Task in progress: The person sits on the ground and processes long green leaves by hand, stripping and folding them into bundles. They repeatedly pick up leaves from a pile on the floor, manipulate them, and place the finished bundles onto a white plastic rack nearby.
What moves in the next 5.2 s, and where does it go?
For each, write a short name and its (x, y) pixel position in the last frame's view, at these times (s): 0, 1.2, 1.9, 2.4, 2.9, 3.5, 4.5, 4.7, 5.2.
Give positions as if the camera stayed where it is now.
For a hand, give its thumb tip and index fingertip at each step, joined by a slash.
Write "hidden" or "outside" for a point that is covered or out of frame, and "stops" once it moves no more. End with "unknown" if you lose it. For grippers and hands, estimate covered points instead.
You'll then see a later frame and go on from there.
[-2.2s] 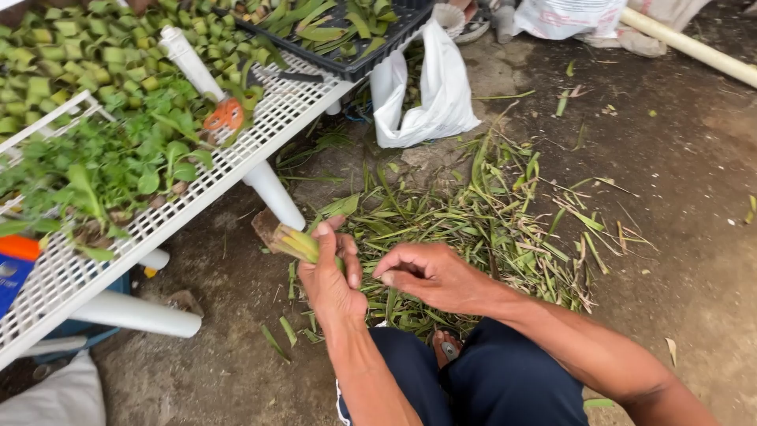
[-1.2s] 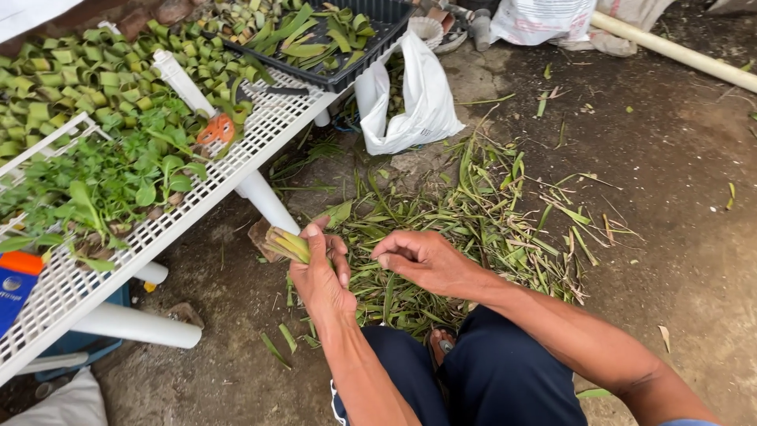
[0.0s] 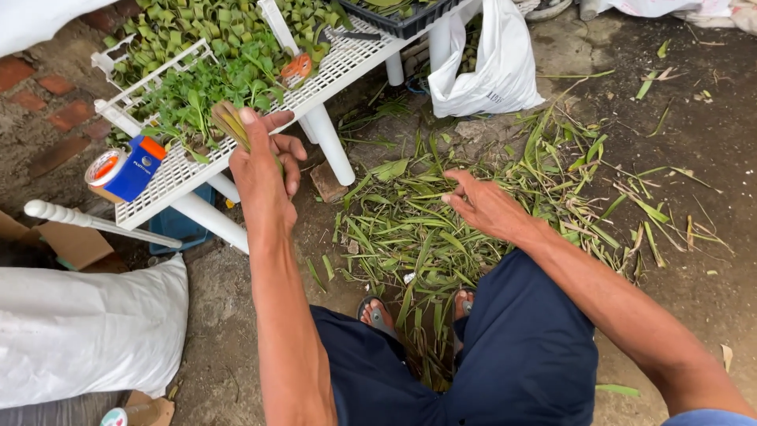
bundle of green leaf strips: (237, 128) (278, 167) (276, 155) (247, 166) (233, 164) (219, 180) (233, 189) (243, 186) (262, 192)
left hand: (241, 114)/(288, 114) (280, 151)/(314, 141) (280, 135)/(313, 133) (252, 148)/(282, 144) (244, 146)/(277, 149) (227, 161)/(260, 159) (246, 170)/(271, 163) (255, 166)/(281, 161) (276, 170)/(297, 165)
right hand: (452, 202)/(446, 176) (372, 262)/(379, 252) (370, 256)/(389, 280) (370, 270)/(381, 279) (359, 291)/(358, 300) (340, 209)/(354, 208) (351, 48)/(366, 51) (355, 33)/(349, 46) (342, 35)/(341, 34)

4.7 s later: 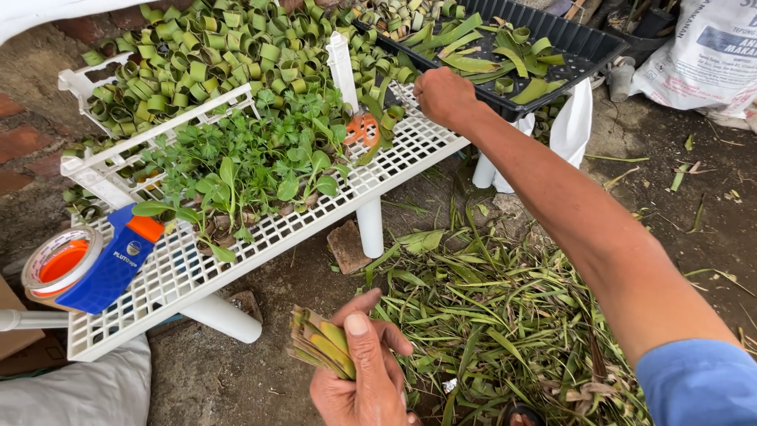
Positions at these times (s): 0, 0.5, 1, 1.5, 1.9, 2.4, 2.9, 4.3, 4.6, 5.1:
bundle of green leaf strips: (325, 344) (333, 330) (323, 328) (329, 326) (379, 297) (453, 275) (457, 262) (436, 283) (429, 284) (412, 291)
thin brown stick: hidden hidden hidden hidden (419, 62) (505, 242) (508, 249) (561, 226) (577, 251) (609, 302)
thin pale stick: hidden hidden hidden hidden (419, 62) (495, 240) (500, 254) (491, 286) (486, 283) (476, 293)
left hand: (353, 317)/(379, 294) (361, 301)/(380, 282) (354, 299)/(370, 283) (359, 296)/(376, 281) (413, 280)/(431, 261) (508, 275)/(502, 263) (510, 268)/(506, 258) (497, 283)/(488, 268) (492, 284)/(481, 270) (478, 280)/(464, 272)
right hand: (433, 93)/(419, 106) (409, 90)/(412, 91) (407, 89)/(409, 83) (419, 83)/(414, 79) (439, 97)/(434, 104) (551, 326)/(537, 324) (546, 346)/(531, 338) (556, 325)/(537, 297) (569, 319)/(559, 301) (611, 325)/(587, 313)

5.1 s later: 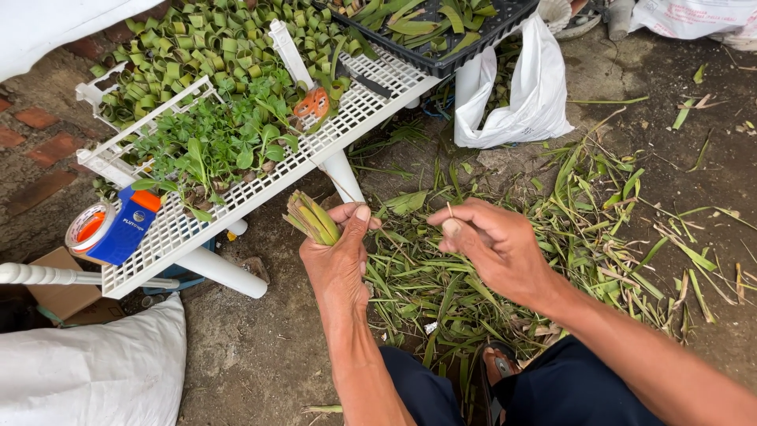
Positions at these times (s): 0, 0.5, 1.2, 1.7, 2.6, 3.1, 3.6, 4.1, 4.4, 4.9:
bundle of green leaf strips: (313, 220) (330, 216) (315, 220) (367, 220) (412, 243) (409, 237) (404, 232) (392, 233) (385, 236) (393, 236)
yellow-green leaf strip: hidden hidden hidden hidden (443, 243) (436, 247) (434, 245) (425, 242) (419, 243) (428, 246)
thin brown stick: (451, 213) (433, 237) hidden hidden (477, 192) (471, 197) (492, 203) hidden hidden hidden
thin pale stick: (369, 220) (375, 211) (374, 55) hidden hidden hidden hidden hidden hidden hidden
left hand: (366, 209)/(362, 205) (380, 210)/(375, 204) (340, 209)/(344, 203) (379, 217)/(383, 192) (432, 234)/(445, 227) (423, 228)/(452, 233) (421, 232)/(435, 238) (422, 235)/(420, 239) (418, 235)/(415, 241) (428, 236)/(423, 241)
right hand: (454, 231)/(433, 223) (415, 252)/(404, 249) (390, 77)/(394, 89) (453, 180)/(427, 164) (451, 216)/(445, 206) (438, 211)/(435, 197) (445, 205)/(445, 194) (436, 219)/(422, 206) (427, 220)/(420, 206) (441, 207)/(426, 207)

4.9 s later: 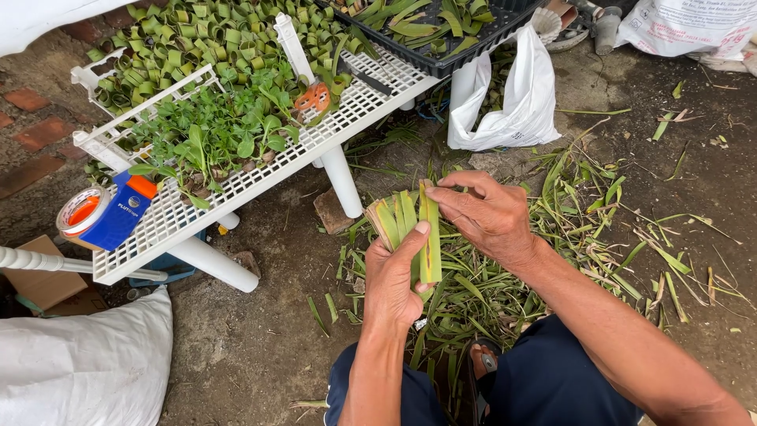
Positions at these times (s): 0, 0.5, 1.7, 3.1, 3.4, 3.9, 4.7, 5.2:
bundle of green leaf strips: (395, 222) (398, 223) (397, 224) (377, 226) (372, 228) (378, 226) (374, 222) (382, 220)
left hand: (430, 223)/(424, 228) (433, 224)/(425, 232) (436, 226)/(419, 232) (417, 226)/(412, 205) (414, 225)/(415, 213) (417, 221)/(424, 215) (428, 226)/(421, 224) (434, 226)/(427, 218)
right hand: (443, 195)/(429, 194) (444, 192)/(429, 192) (442, 195)/(427, 192) (436, 224)/(423, 215) (433, 226)/(421, 218) (436, 227)/(428, 216) (445, 221)/(430, 204) (449, 217)/(437, 211)

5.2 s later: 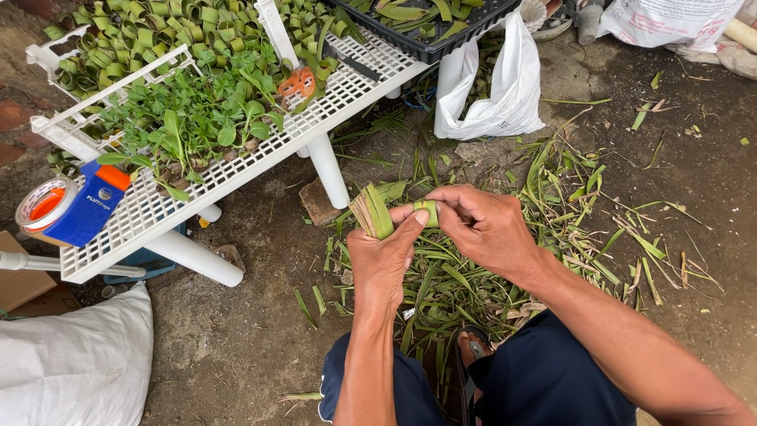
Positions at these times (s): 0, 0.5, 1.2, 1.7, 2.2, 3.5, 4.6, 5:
bundle of green leaf strips: (373, 212) (355, 216) (393, 232) (418, 246) (382, 223) (377, 218) (372, 218) (408, 214)
yellow-green leaf strip: (426, 213) (408, 204) (431, 205) (438, 209) (428, 204) (433, 212) (426, 215) (427, 197)
thin brown stick: hidden (428, 205) (542, 311) (545, 318) hidden hidden hidden hidden
left hand: (426, 218)/(419, 209) (406, 210)/(396, 199) (426, 218)/(425, 202) (430, 228)/(438, 209) (424, 217)/(424, 200) (427, 225)/(431, 214) (424, 231)/(426, 215) (424, 212)/(428, 204)
right hand: (442, 208)/(430, 202) (447, 211)/(421, 193) (451, 224)/(435, 203) (453, 221)/(436, 206) (450, 212)/(433, 203) (452, 209)/(438, 206) (443, 218)/(431, 213) (445, 202)/(433, 193)

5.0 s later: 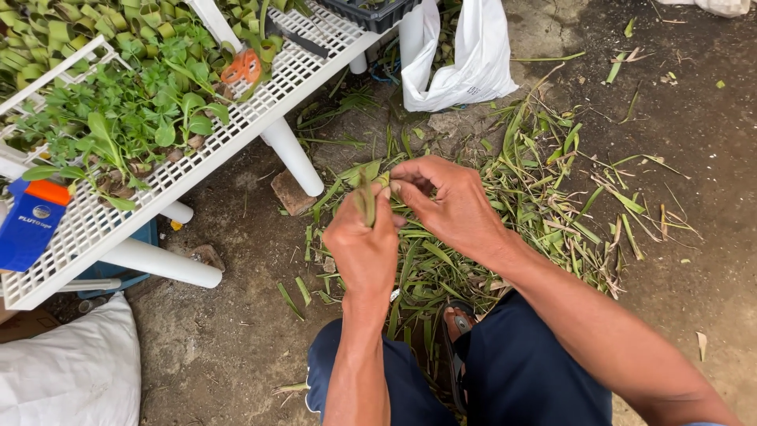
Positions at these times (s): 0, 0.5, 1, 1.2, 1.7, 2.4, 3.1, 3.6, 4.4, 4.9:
bundle of green leaf strips: (365, 201) (250, 230) (147, 75) (286, 140) (346, 184) (337, 236) (381, 225) (343, 229) (378, 223) (389, 225)
yellow-green leaf strip: (383, 181) (294, 185) hidden hidden hidden hidden hidden hidden hidden hidden
left hand: (382, 197)/(386, 188) (295, 198)/(283, 195) (118, 8)/(154, 17) (259, 98)/(297, 91) (329, 150)/(356, 136) (363, 225)/(368, 211) (390, 209)/(409, 208) (315, 200)/(337, 188) (400, 229)/(418, 230) (416, 234)/(431, 235)
right hand: (401, 185)/(387, 177) (405, 162)/(396, 165) (364, 165)/(354, 159) (383, 165)/(373, 159) (436, 182)/(437, 172) (358, 179)/(355, 172) (421, 176)/(417, 173) (407, 270)/(404, 280) (416, 212)/(407, 195) (414, 210)/(408, 194)

